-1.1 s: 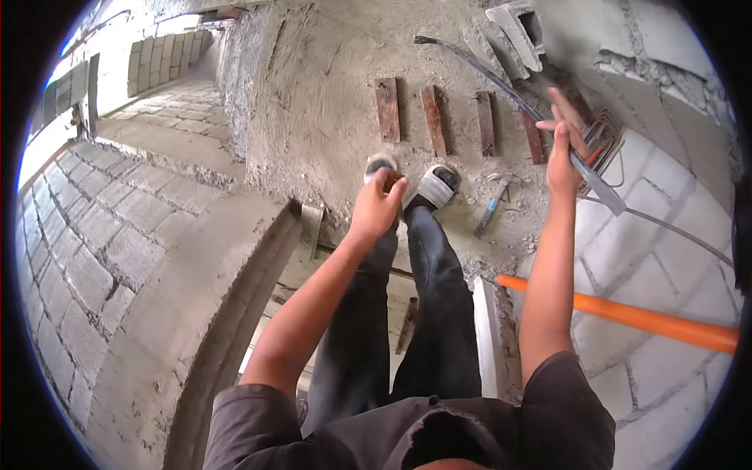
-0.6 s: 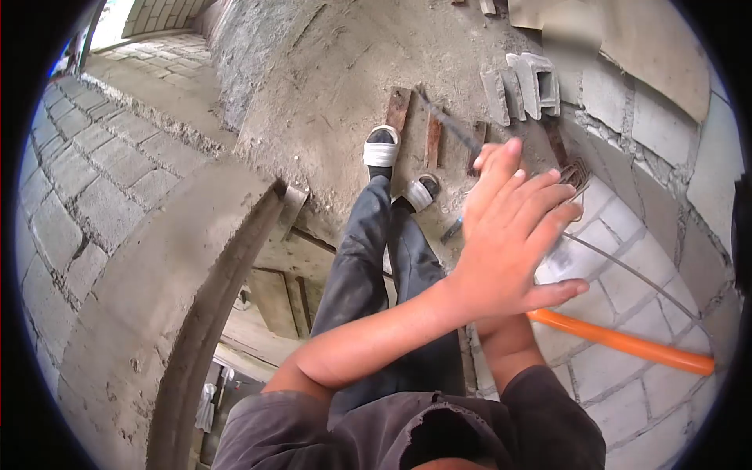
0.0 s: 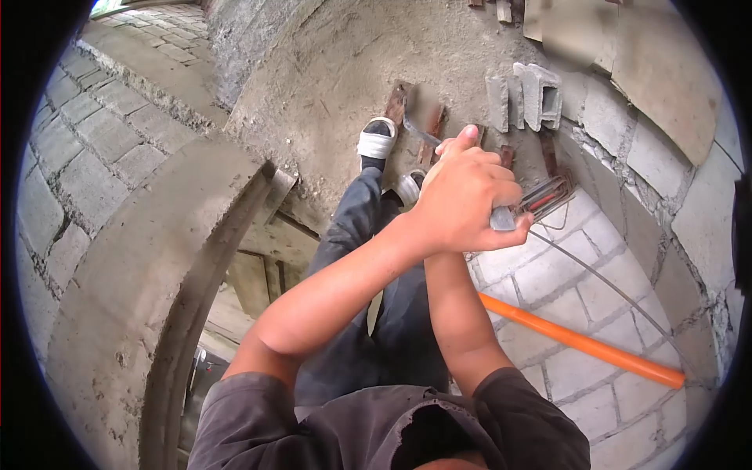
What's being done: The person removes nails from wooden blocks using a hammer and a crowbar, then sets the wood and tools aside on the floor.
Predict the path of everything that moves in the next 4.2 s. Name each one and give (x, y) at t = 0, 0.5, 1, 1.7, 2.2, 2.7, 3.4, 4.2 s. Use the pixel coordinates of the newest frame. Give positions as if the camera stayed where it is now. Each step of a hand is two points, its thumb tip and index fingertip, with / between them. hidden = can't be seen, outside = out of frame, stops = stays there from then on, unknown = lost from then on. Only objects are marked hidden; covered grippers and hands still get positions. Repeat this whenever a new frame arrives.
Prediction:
dark metal crowbar: (437, 145) (426, 127) (388, 168) (380, 186) (391, 196) (399, 206) (415, 227) (419, 233)
left hand: (517, 225)/(499, 210) (525, 190)/(500, 180) (419, 302)/(406, 279) (386, 330)/(380, 308) (413, 319)/(406, 301) (401, 258)/(394, 235) (327, 230)/(316, 220) (320, 278)/(315, 268)
right hand: (451, 134)/(437, 165) (449, 103)/(437, 134) (378, 192)/(389, 206) (355, 228)/(366, 223) (394, 237)/(381, 242) (396, 257)/(382, 267) (405, 268)/(395, 278) (394, 251)/(392, 268)

